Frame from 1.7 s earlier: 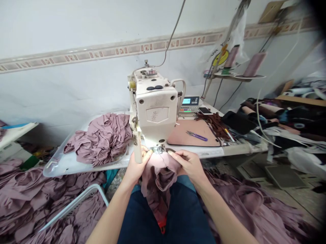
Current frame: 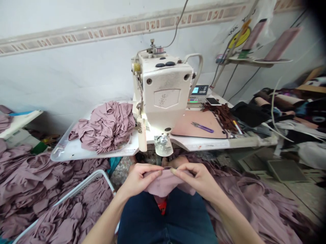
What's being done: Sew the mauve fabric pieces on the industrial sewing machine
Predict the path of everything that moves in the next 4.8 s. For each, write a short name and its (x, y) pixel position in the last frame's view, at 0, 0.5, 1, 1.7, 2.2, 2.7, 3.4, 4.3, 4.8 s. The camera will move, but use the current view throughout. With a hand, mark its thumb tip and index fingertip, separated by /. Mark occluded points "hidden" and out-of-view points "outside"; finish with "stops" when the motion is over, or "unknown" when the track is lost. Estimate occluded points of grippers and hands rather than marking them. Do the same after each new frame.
mauve fabric piece: (167, 183) (165, 174) (170, 159) (181, 175) hidden hidden (254, 216) stops
mauve fabric piece: hidden hidden hidden (71, 134) (76, 133) (66, 131) (136, 204) (173, 189) (165, 190)
left hand: (160, 173)/(164, 170) (157, 155)/(158, 161) (158, 140)/(151, 142) (75, 153)/(78, 156) (75, 138)/(74, 138) (58, 126)/(57, 128) (145, 181)/(143, 188) (167, 183)/(168, 181) (162, 178)/(165, 173)
right hand: (174, 170)/(176, 179) (174, 153)/(174, 158) (177, 140)/(176, 144) (202, 172)/(199, 176) unknown

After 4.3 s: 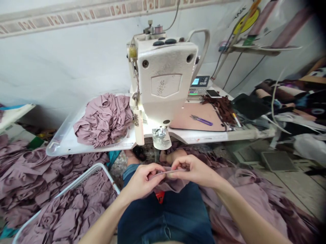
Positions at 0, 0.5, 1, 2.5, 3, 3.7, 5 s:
mauve fabric piece: (171, 182) (163, 183) (163, 166) (147, 156) (163, 174) (172, 180) (170, 153)
left hand: (165, 176)/(166, 174) (160, 171)/(162, 166) (155, 153)/(158, 158) (138, 144)/(136, 149) (150, 167)/(144, 172) (159, 170)/(158, 170) (157, 134)/(150, 137)
right hand: (170, 175)/(172, 174) (169, 170)/(173, 176) (172, 151)/(173, 158) (164, 156)/(161, 165) (163, 174)/(172, 182) (174, 168)/(176, 177) (182, 134)/(180, 138)

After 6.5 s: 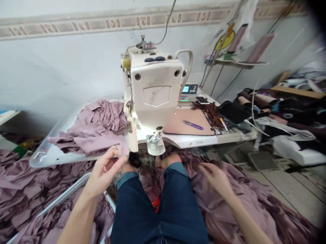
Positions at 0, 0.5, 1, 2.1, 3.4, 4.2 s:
mauve fabric piece: (99, 141) (154, 205) (161, 219) (161, 191) (159, 156) (145, 164)
left hand: (124, 157)/(120, 162) (153, 193)/(154, 198) (171, 216)/(179, 213) (153, 174)/(154, 168) unknown
right hand: (201, 166)/(198, 165) (210, 196)/(203, 190) (188, 179)/(188, 178) (164, 172)/(167, 181) (167, 139)/(166, 145) (159, 160)/(156, 167)

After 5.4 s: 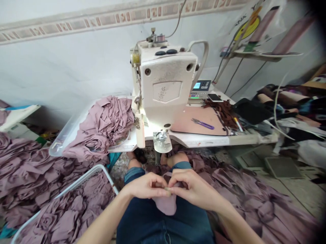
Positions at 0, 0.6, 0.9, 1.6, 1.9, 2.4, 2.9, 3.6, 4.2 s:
mauve fabric piece: (166, 201) (162, 178) (163, 168) (166, 156) (174, 164) (169, 163) hidden hidden hidden
mauve fabric piece: hidden hidden hidden hidden hidden (80, 151) (108, 161) (153, 192) (161, 185)
left hand: (170, 192)/(167, 196) (155, 164)/(159, 165) (153, 154)/(157, 160) (157, 135)/(151, 141) (135, 150)/(137, 149) (101, 163)/(106, 156) (130, 181)/(126, 185) (143, 177)/(137, 178) (160, 174)/(156, 179)
right hand: (169, 187)/(171, 193) (171, 164)/(174, 170) (172, 153)/(174, 159) (177, 140)/(178, 145) (190, 158)/(192, 166) (185, 173)/(185, 175) unknown

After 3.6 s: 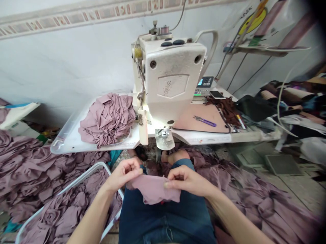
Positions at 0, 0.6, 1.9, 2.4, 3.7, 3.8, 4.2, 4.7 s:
mauve fabric piece: (155, 188) (163, 182) (169, 154) (163, 157) (170, 189) (169, 182) (170, 169) (169, 157)
left hand: (145, 174)/(140, 174) (162, 171)/(158, 176) unknown
right hand: (163, 188)/(168, 192) (175, 170)/(179, 174) (180, 133)/(181, 140) (182, 146)/(182, 150) (175, 179)/(178, 186) (175, 170)/(178, 179) (177, 156)/(178, 164) (177, 140)/(177, 145)

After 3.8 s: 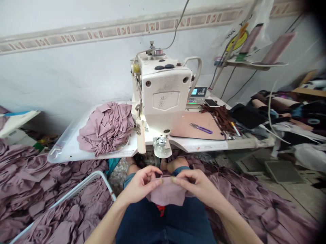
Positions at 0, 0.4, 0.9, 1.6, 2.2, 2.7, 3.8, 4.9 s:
mauve fabric piece: (167, 192) (168, 178) (167, 165) (172, 173) (184, 175) hidden hidden hidden
mauve fabric piece: hidden hidden hidden hidden (93, 124) (149, 191) (164, 202) (163, 177)
left hand: (162, 181)/(162, 178) (157, 165)/(160, 168) (156, 147)/(151, 149) (128, 146)/(129, 146) (95, 131)/(95, 133) (147, 165)/(144, 166) (158, 194)/(150, 198) (156, 166)/(160, 170)
right hand: (173, 179)/(177, 188) (174, 164)/(175, 172) (174, 148)/(175, 153) (190, 169)/(191, 182) (200, 173)/(200, 181) (171, 190)/(172, 192) (162, 194)/(162, 193) (172, 164)/(173, 174)

